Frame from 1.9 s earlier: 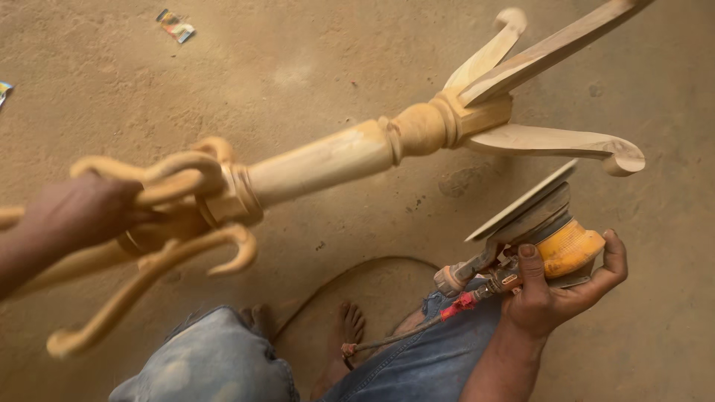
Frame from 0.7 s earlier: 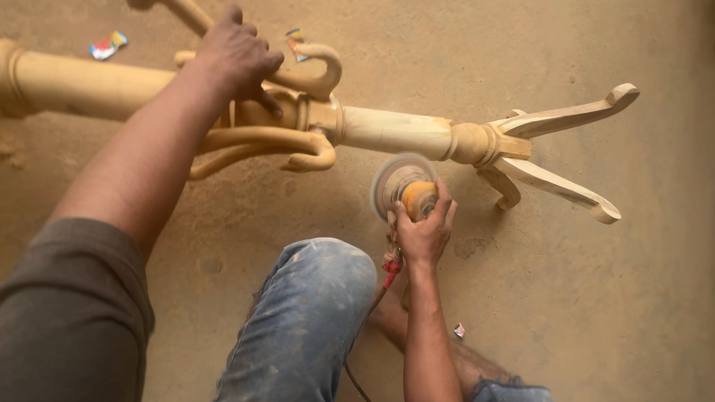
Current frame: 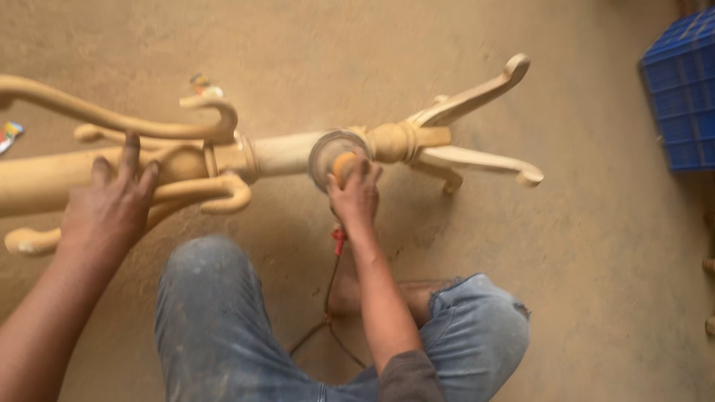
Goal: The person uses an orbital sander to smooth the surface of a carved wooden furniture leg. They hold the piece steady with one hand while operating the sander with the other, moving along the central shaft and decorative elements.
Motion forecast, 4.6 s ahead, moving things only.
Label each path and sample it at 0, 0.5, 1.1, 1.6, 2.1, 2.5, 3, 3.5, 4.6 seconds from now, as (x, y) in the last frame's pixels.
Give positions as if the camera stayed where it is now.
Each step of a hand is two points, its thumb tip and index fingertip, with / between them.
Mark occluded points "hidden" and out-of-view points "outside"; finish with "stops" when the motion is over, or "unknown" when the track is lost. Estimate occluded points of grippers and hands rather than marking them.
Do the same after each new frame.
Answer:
orange orbital sander with air hose: (341, 163) (324, 148) (313, 137) (284, 143) (311, 140) (320, 131) (349, 134) (344, 150) (336, 168)
right hand: (331, 179)/(358, 149) (326, 158)/(345, 120) (318, 144)/(328, 102) (291, 149)/(299, 109) (318, 140)/(322, 107) (318, 133)/(326, 101) (346, 137)/(366, 103) (333, 167)/(363, 130) (321, 179)/(360, 158)

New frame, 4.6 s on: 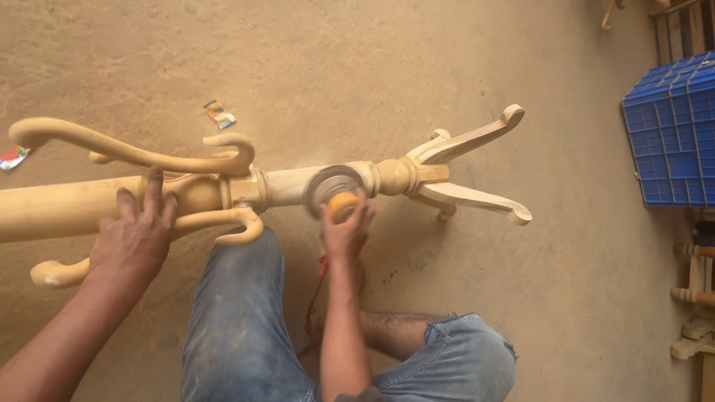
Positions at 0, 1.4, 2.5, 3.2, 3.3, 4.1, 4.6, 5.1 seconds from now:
carved wooden coat stand with hooks: (244, 190) (233, 210) (220, 228) (228, 231) (230, 229) (241, 236) (241, 253) (262, 316)
orange orbital sander with air hose: (338, 198) (326, 175) (294, 184) (297, 179) (335, 175) (323, 206) (316, 218) (350, 258)
left hand: (154, 227)/(166, 196) (143, 244)/(145, 226) (124, 259)/(145, 235) (122, 272)/(145, 244) (125, 271)/(150, 242) (166, 277)/(152, 243) (165, 297)/(124, 299) (184, 394)/(173, 398)
right hand: (324, 207)/(361, 190) (322, 181)/(341, 138) (302, 185)/(304, 162) (297, 176)/(304, 156) (334, 172)/(340, 147) (325, 212)/(325, 174) (318, 228)/(320, 184) (350, 271)/(355, 228)

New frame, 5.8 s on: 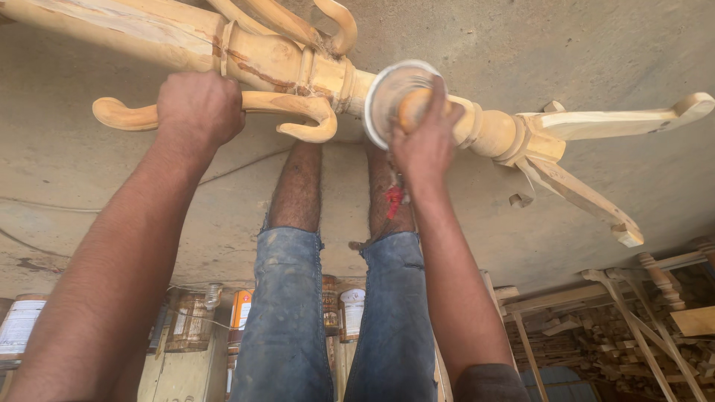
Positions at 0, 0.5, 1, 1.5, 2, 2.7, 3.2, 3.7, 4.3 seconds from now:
carved wooden coat stand with hooks: (326, 80) (324, 75) (337, 64) (340, 59) (307, 66) (278, 57) (276, 68) (263, 83) (275, 97)
orange orbital sander with air hose: (407, 107) (432, 86) (466, 84) (491, 91) (433, 110) (393, 107) (349, 92) (436, 107) (448, 139)
left hand: (230, 110)/(220, 111) (226, 105)/(216, 103) (230, 84)/(227, 82) (234, 78)/(231, 76) (197, 83)/(185, 77) (170, 73)/(144, 62) (182, 100)/(153, 99) (167, 127)/(155, 118) (183, 131)/(172, 125)
right hand: (395, 125)/(443, 78) (430, 95)/(467, 42) (460, 96)/(503, 43) (480, 100)/(527, 50) (425, 126)/(472, 80) (387, 125)/(430, 69) (350, 109)/(379, 46) (432, 125)/(476, 72) (427, 148)/(486, 120)

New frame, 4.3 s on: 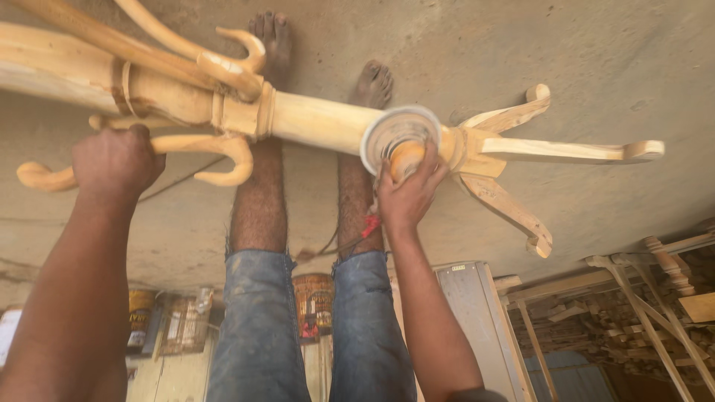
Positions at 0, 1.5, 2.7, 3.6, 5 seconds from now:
carved wooden coat stand with hooks: (241, 112) (211, 72) (251, 92) (231, 71) (261, 92)
orange orbital sander with air hose: (403, 151) (373, 169) (393, 86) (370, 170) (331, 69)
left hand: (151, 152)/(140, 147) (134, 118)/(110, 112) (158, 137)/(136, 128) (138, 120)/(115, 111) (154, 134)/(140, 134)
right hand: (385, 160)/(437, 132) (353, 174)/(391, 176) (386, 87)/(410, 29) (351, 177)/(379, 168) (336, 74)/(361, 78)

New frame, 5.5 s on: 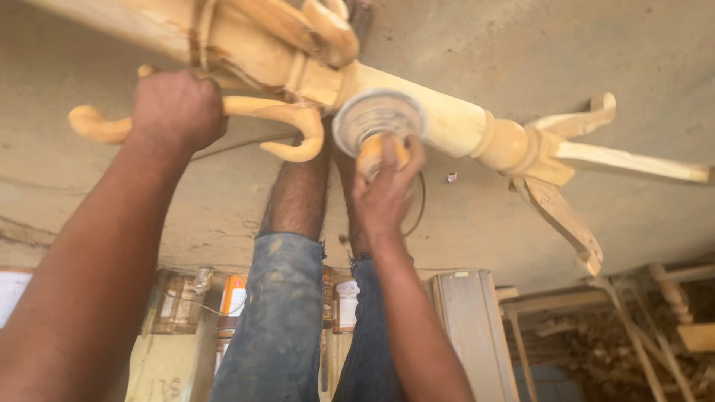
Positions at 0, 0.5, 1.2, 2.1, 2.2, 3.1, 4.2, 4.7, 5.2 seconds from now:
carved wooden coat stand with hooks: (318, 83) (306, 72) (302, 71) (305, 68) (308, 72) outside outside outside outside
orange orbital sander with air hose: (380, 137) (384, 61) (431, 76) (480, 146) (472, 147) (493, 204) (453, 153) (444, 108) (413, 90)
left hand: (208, 106)/(199, 109) (199, 98)/(186, 94) (201, 99)/(190, 96) (244, 76)/(230, 58) (256, 55)/(247, 19) outside (291, 0)/outside outside outside
right hand: (361, 168)/(387, 132) (400, 51)/(412, 62) (433, 99)/(465, 44) (462, 161)/(525, 135) (456, 160)/(518, 137) (467, 218)/(536, 209) (423, 163)/(486, 168) (406, 115)/(457, 128) (385, 80)/(416, 124)

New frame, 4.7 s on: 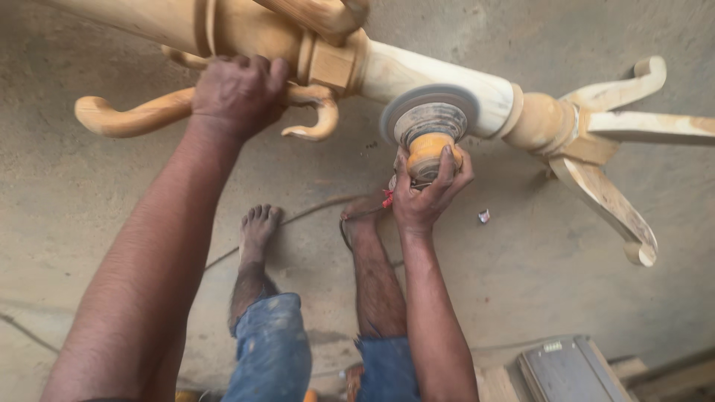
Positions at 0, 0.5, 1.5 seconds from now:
carved wooden coat stand with hooks: (332, 64) (341, 60) (358, 39)
orange orbital sander with air hose: (431, 140) (400, 135) outside
left hand: (280, 85)/(265, 81) (283, 75)/(272, 73) (302, 48)/(303, 49)
right hand: (401, 158)/(447, 151) (374, 135)/(412, 163) (435, 9)/outside

